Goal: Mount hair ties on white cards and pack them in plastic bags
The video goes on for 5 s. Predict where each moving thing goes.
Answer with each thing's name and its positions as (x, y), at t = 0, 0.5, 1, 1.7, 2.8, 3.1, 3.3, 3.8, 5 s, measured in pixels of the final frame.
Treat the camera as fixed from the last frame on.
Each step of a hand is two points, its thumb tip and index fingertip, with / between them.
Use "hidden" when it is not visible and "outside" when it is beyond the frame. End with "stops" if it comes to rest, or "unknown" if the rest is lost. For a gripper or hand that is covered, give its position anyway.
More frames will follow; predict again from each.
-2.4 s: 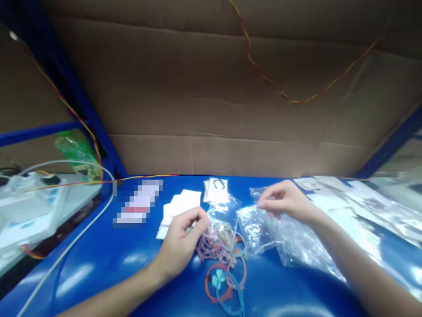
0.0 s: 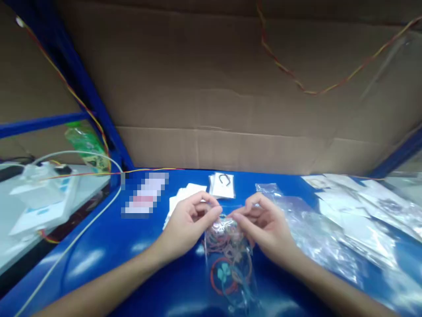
clear plastic bag: (228, 257) (228, 258) (220, 265) (211, 229) (183, 192) (179, 190) (176, 188) (190, 203) (206, 245)
white card: (195, 191) (195, 191) (195, 191) (195, 191) (190, 201) (190, 199) (190, 198) (228, 192) (240, 190)
left hand: (224, 209)/(216, 210) (219, 209)/(217, 213) (224, 219)/(233, 229) (222, 209)/(219, 215) (176, 174)/(172, 173) unknown
right hand: (235, 215)/(247, 215) (241, 211)/(244, 206) (230, 237)/(230, 221) (229, 232)/(236, 208) (194, 220)/(197, 216) (195, 210)/(193, 207) (200, 204)/(198, 205) (247, 198)/(238, 194) (251, 187)/(250, 179)

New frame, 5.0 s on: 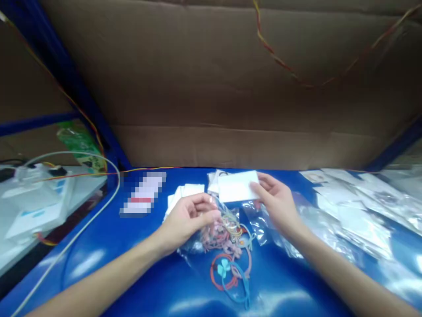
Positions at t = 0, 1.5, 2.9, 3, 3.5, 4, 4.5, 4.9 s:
clear plastic bag: (204, 242) (210, 249) (206, 246) (206, 246) (200, 241) (198, 238) (205, 234) (206, 235)
white card: (238, 187) (228, 200) (237, 193) (237, 193) (236, 196) (231, 205) (214, 222) (207, 233)
left hand: (224, 215)/(216, 212) (224, 213)/(222, 207) (226, 220)/(221, 219) (227, 220)/(221, 220) (224, 215)/(219, 217) (226, 221)/(223, 220) (223, 211)/(218, 203) (220, 207)/(214, 203)
right hand: (249, 183)/(248, 176) (237, 201)/(233, 207) (246, 188)/(247, 176) (246, 188)/(247, 176) (245, 189)/(244, 174) (239, 196)/(240, 178) (237, 207)/(222, 201) (224, 231)/(219, 208)

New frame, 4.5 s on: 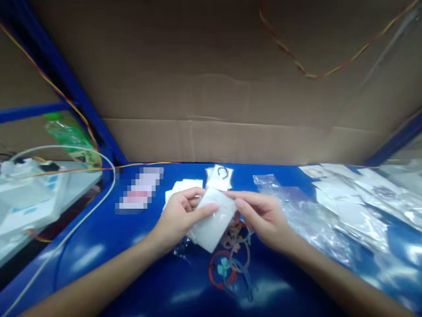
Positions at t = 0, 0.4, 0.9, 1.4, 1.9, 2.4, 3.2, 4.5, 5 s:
clear plastic bag: (203, 231) (204, 232) (206, 232) (197, 211) (197, 213) (199, 215) (211, 245) (214, 236) (217, 237)
white card: (212, 219) (205, 230) (206, 234) (197, 214) (197, 216) (199, 218) (211, 248) (214, 238) (217, 239)
light green hair tie: hidden hidden hidden (223, 213) (223, 214) (224, 214) (223, 197) (217, 196) (217, 195)
left hand: (221, 207)/(216, 199) (219, 203)/(213, 199) (216, 198)/(208, 199) (204, 185)/(199, 186) (205, 186)/(201, 187) (208, 188)/(203, 189) (224, 213)/(225, 206) (221, 206)/(212, 208) (220, 204)/(223, 210)
right hand: (236, 203)/(221, 197) (222, 227)/(217, 204) (222, 217)/(218, 201) (231, 222)/(228, 216) (229, 217)/(226, 219) (228, 219)/(226, 222) (229, 206)/(227, 208) (224, 220)/(223, 207) (225, 214)/(224, 208)

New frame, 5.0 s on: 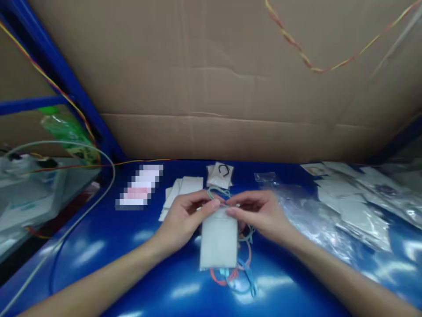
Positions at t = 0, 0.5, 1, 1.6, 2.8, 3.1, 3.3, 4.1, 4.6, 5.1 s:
clear plastic bag: (219, 235) (226, 231) (227, 233) (229, 238) (230, 234) (231, 232) (231, 230) (225, 221) (226, 221) (224, 215)
white card: (219, 238) (226, 234) (227, 234) (231, 244) (231, 238) (232, 236) (232, 232) (225, 223) (226, 222) (224, 216)
light green hair tie: (219, 193) (218, 192) (214, 189) (216, 204) (222, 218) (227, 231) (228, 229) (220, 217) (222, 219) (220, 212)
left hand: (221, 202)/(224, 208) (219, 200)/(219, 206) (210, 197)/(215, 203) (214, 209)/(224, 222) (218, 210)/(223, 217) (220, 214)/(225, 211) (217, 212)/(215, 210) (215, 194)/(208, 185) (217, 201)/(215, 194) (217, 200)/(218, 192)
right hand: (226, 212)/(225, 206) (229, 207)/(233, 198) (224, 221)/(222, 233) (223, 220)/(220, 235) (229, 207)/(225, 227) (231, 203)/(226, 226) (232, 201)/(231, 224) (231, 200)/(229, 204) (235, 197)/(241, 187) (233, 199)/(231, 190)

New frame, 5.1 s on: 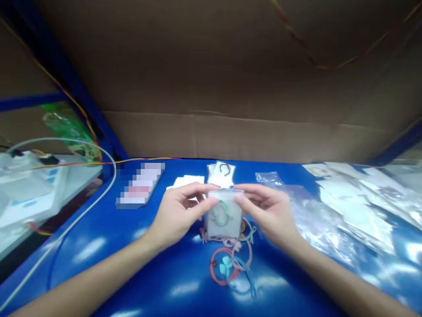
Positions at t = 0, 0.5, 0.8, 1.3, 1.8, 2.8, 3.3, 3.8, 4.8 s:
clear plastic bag: (225, 215) (225, 213) (225, 219) (217, 215) (211, 200) (238, 165) (212, 183) stops
white card: (225, 216) (225, 213) (225, 220) (217, 216) (211, 201) (239, 165) (212, 183) stops
light green hair tie: (221, 212) (221, 211) (219, 213) (213, 210) (206, 195) (235, 161) (206, 183) stops
left hand: (219, 199)/(219, 192) (218, 195)/(218, 197) (218, 194)/(216, 196) (214, 188)/(207, 194) (201, 178)/(195, 184) (227, 224)/(229, 218) (229, 235)/(234, 224) (229, 230)/(231, 224) (226, 222)/(229, 219)
right hand: (235, 198)/(233, 189) (237, 198)/(241, 205) (236, 196)/(238, 199) (227, 205)/(229, 203) (226, 209)/(226, 215) (247, 172)/(247, 182) (234, 183)/(233, 181) (229, 196)/(222, 188) (229, 191)/(228, 194)

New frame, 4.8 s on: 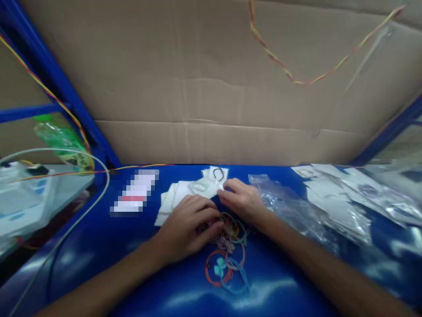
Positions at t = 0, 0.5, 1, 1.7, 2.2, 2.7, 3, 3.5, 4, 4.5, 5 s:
packaged black hair tie on white card: (218, 177) (231, 180) (228, 184) stops
clear plastic bag: (251, 216) (251, 216) (251, 216) (251, 216) (254, 215) (253, 212) (233, 217) (219, 217) (211, 205) (211, 222) (215, 228)
left hand: (219, 223)/(222, 220) (224, 241)/(232, 232) (214, 222)/(208, 191) (198, 203)/(196, 188) (192, 201)/(189, 193) (196, 196)/(197, 180) (214, 217)/(220, 201) (202, 200)/(206, 198) (200, 194)/(201, 194) (197, 197)/(201, 200) (190, 185)/(192, 172)
right hand: (222, 195)/(221, 197) (225, 195)/(225, 198) (221, 227)/(221, 184) (248, 192)/(244, 187) (247, 213)/(247, 198) (256, 193)/(255, 194) (243, 204)/(236, 202) (238, 216)/(229, 186) (250, 199)/(239, 185) (219, 201)/(219, 202) (222, 201)/(223, 209)

